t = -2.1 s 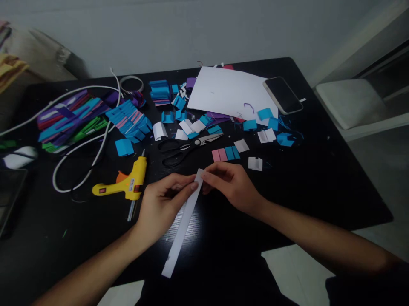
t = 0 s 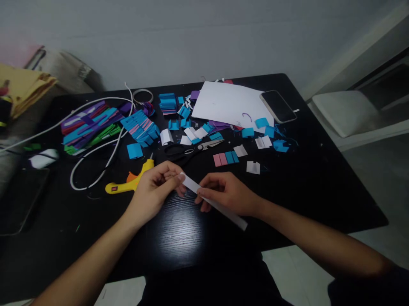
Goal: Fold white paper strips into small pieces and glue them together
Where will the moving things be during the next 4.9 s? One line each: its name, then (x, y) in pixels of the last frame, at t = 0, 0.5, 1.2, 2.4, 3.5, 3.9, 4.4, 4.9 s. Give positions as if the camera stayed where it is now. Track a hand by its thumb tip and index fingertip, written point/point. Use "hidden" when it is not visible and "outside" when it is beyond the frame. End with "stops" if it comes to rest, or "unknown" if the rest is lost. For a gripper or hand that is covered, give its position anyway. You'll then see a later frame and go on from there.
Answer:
long white paper strip: (212, 200) (198, 204) (191, 209) (193, 210) (196, 206) (197, 204) (194, 197) (191, 197)
left hand: (186, 174)/(185, 178) (184, 206)/(187, 206) (184, 210)/(186, 211) (188, 211)/(191, 213) (191, 204)/(193, 208) (192, 201)/(193, 207) (184, 204)/(193, 197) (182, 211)/(194, 197)
right hand: (195, 192)/(198, 195) (191, 209)/(194, 210) (189, 211)/(187, 213) (195, 210)/(193, 210) (203, 204)/(201, 207) (205, 201)/(202, 205) (215, 194)/(206, 199) (206, 201)/(199, 203)

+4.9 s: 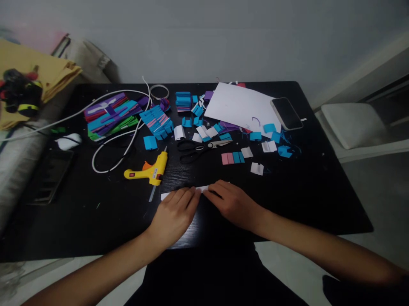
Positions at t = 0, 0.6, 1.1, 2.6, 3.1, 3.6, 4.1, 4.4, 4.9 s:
long white paper strip: (199, 190) (196, 190) (196, 191) (195, 191) (195, 191) (197, 190) (208, 188) (212, 184) (201, 191)
left hand: (191, 201)/(201, 190) (185, 214)/(199, 193) (177, 216)/(189, 195) (181, 216)/(174, 196) (181, 216)/(174, 194) (182, 213)/(174, 194) (203, 190)/(202, 189) (205, 190)/(209, 188) (208, 184)/(201, 189)
right hand: (212, 194)/(205, 195) (215, 205)/(203, 194) (214, 202)/(205, 193) (204, 214)/(206, 186) (217, 206)/(223, 185) (231, 194)/(229, 182) (225, 186)/(224, 185) (226, 185)/(225, 187) (212, 178)/(210, 167)

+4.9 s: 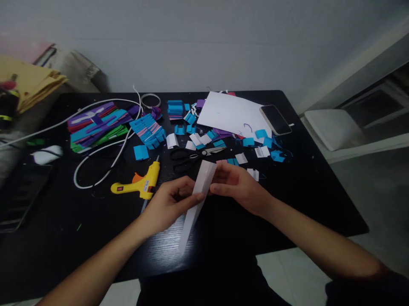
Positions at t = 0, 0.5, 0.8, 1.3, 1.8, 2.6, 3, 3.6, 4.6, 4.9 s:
long white paper strip: (197, 202) (207, 198) (213, 186) (208, 206) (202, 194) (196, 207) (200, 200) (196, 197) (194, 184) (194, 186)
left hand: (204, 194)/(197, 200) (212, 200)/(207, 198) (214, 210)/(210, 202) (195, 211)/(216, 203) (198, 199)/(202, 201) (194, 190)/(201, 194) (187, 190)/(203, 191) (194, 191)/(194, 181) (189, 183)/(187, 182) (190, 184)/(189, 185)
right hand: (208, 188)/(205, 176) (207, 174)/(210, 171) (215, 164)/(218, 162) (207, 177)/(208, 168) (212, 175)/(218, 147) (195, 199)/(196, 200) (204, 191)/(197, 186) (198, 202)/(200, 188) (204, 183)/(204, 176) (204, 180)/(204, 179)

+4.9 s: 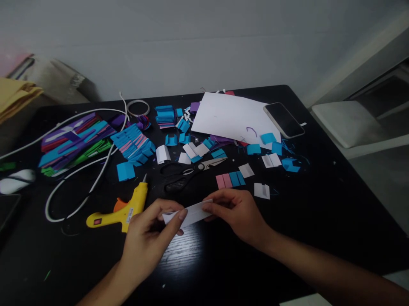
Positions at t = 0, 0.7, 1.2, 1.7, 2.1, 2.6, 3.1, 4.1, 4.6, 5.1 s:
long white paper strip: (189, 215) (189, 213) (189, 212) (189, 216) (188, 214) (189, 214) (189, 211) (191, 202) (190, 201) (198, 229)
left hand: (183, 212)/(182, 213) (184, 210)/(182, 209) (184, 210)/(182, 209) (182, 212)/(181, 214) (183, 211)/(181, 210) (182, 211)/(181, 209) (183, 210)/(180, 207) (176, 202)/(178, 205) (176, 201)/(176, 202) (181, 216)/(184, 223)
right hand: (200, 208)/(202, 203) (202, 205)/(202, 202) (202, 204)/(203, 202) (201, 208)/(203, 206) (200, 206)/(202, 204) (202, 206)/(202, 203) (204, 203)/(204, 202) (208, 195)/(209, 194) (210, 195)/(210, 195) (197, 232)/(197, 228)

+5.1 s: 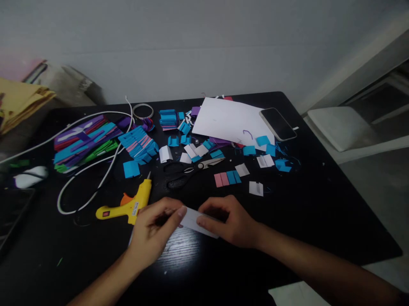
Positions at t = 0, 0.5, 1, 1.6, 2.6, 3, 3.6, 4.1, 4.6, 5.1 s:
long white paper strip: (197, 221) (200, 221) (205, 253) (199, 249) (209, 229) (200, 228) (202, 233) (195, 218) (195, 239) (197, 232)
left hand: (182, 209)/(185, 215) (189, 209)/(190, 215) (194, 225)/(193, 235) (191, 220)/(188, 231) (184, 218)/(183, 229) (186, 210)/(189, 199) (191, 214)/(195, 204) (189, 207)/(189, 210) (185, 208)/(191, 209) (188, 209)/(191, 207)
right hand: (196, 223)/(196, 220) (194, 216)/(195, 219) (198, 226)/(199, 225) (204, 217)/(208, 218) (201, 212)/(203, 216) (197, 210)/(197, 210) (196, 211)/(195, 211) (199, 210)/(195, 205) (211, 193)/(205, 194) (264, 161)/(269, 153)

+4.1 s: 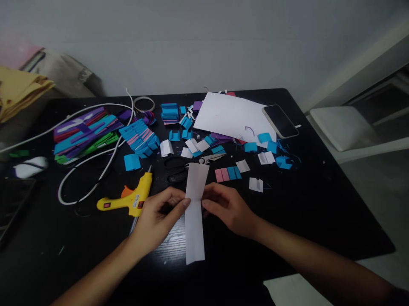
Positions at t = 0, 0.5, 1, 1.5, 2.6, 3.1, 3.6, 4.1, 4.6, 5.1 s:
long white paper strip: (195, 211) (195, 232) (197, 225) (195, 219) (190, 224) (195, 220) (193, 222) (193, 223) (194, 224) (192, 229)
small folded white paper piece: (267, 158) (267, 158) (266, 157) (265, 160) (192, 205) (192, 202) (192, 203) stops
left hand: (189, 200)/(190, 203) (185, 201)/(191, 203) (188, 202)/(191, 201) (189, 201)/(190, 199) (190, 202)/(187, 195) (190, 202)/(190, 193) (190, 203)/(187, 195) (190, 204)/(186, 195) (190, 204)/(185, 199) (191, 202)/(188, 202)
right hand: (199, 203)/(196, 198) (212, 188)/(205, 188) (264, 158)/(270, 151) (269, 159)/(265, 148) (193, 207)/(193, 186) (195, 205)/(194, 194) (195, 205)/(196, 195) (195, 204)/(196, 196) (196, 204)/(195, 196) (197, 205)/(194, 204)

